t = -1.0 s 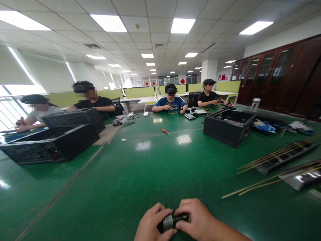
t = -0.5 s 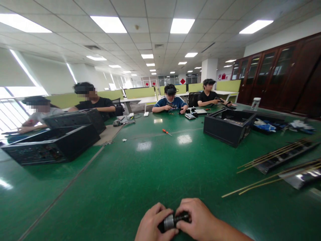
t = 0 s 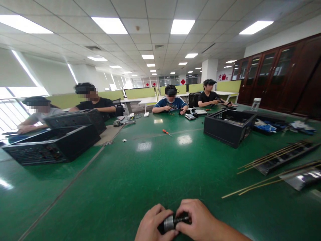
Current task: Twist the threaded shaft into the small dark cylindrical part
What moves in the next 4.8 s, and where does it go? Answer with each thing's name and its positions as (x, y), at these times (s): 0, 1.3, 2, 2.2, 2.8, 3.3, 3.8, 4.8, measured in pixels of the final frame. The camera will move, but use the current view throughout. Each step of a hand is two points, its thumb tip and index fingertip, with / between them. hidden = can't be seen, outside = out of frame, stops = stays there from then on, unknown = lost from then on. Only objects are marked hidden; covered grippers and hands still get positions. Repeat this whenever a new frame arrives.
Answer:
dark cylindrical part with silver band and threaded shaft: (170, 223) (169, 222) (169, 223) (169, 223) (169, 222) (168, 222) (166, 221) (163, 219)
left hand: (176, 231)/(175, 218) (175, 230)/(175, 216) (176, 231)/(174, 216) (176, 232)/(175, 216) (176, 230)/(175, 217) (175, 229)/(174, 218) (173, 227)/(172, 215) (169, 225)/(169, 213)
right hand: (180, 229)/(177, 221) (180, 226)/(176, 223) (179, 226)/(176, 222) (179, 227)/(176, 223) (181, 224)/(178, 220) (182, 223)/(179, 220) (181, 223)/(179, 220) (182, 220)/(181, 217)

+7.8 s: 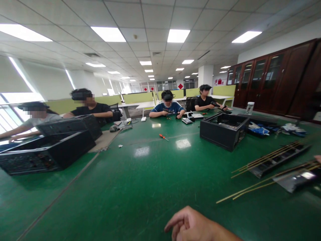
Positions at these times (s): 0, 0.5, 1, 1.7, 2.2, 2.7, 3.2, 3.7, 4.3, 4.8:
dark cylindrical part with silver band and threaded shaft: hidden hidden (146, 223) (163, 229) (163, 229) (163, 228) (163, 227) (162, 228) (161, 228) (160, 226)
right hand: outside/(163, 234) outside/(163, 235) (175, 229)/(170, 205) (175, 233)/(169, 226) (174, 233)/(169, 229) (174, 230)/(169, 229) (174, 230)/(169, 229) (175, 230)/(170, 228) (176, 229)/(171, 227) (177, 227)/(173, 224)

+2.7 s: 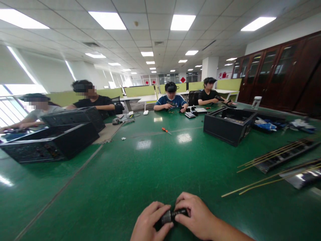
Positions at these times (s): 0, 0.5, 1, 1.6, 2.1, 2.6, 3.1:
right hand: (178, 219)/(173, 217) (178, 219)/(173, 218) (179, 219)/(174, 217) (180, 218)/(175, 216) (180, 216)/(176, 214) (181, 214)/(177, 211) (182, 213)/(180, 211)

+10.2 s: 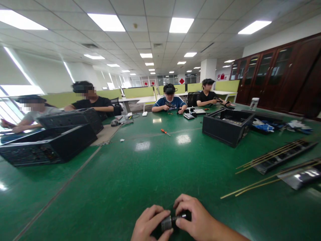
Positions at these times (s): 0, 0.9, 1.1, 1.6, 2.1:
right hand: (178, 223)/(176, 221) (178, 216)/(179, 219) (177, 214)/(179, 220) (178, 210)/(184, 220) (180, 208)/(186, 221)

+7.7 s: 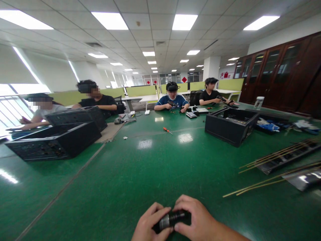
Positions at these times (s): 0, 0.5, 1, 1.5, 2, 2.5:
right hand: (179, 230)/(173, 219) (177, 226)/(172, 222) (177, 225)/(172, 221) stops

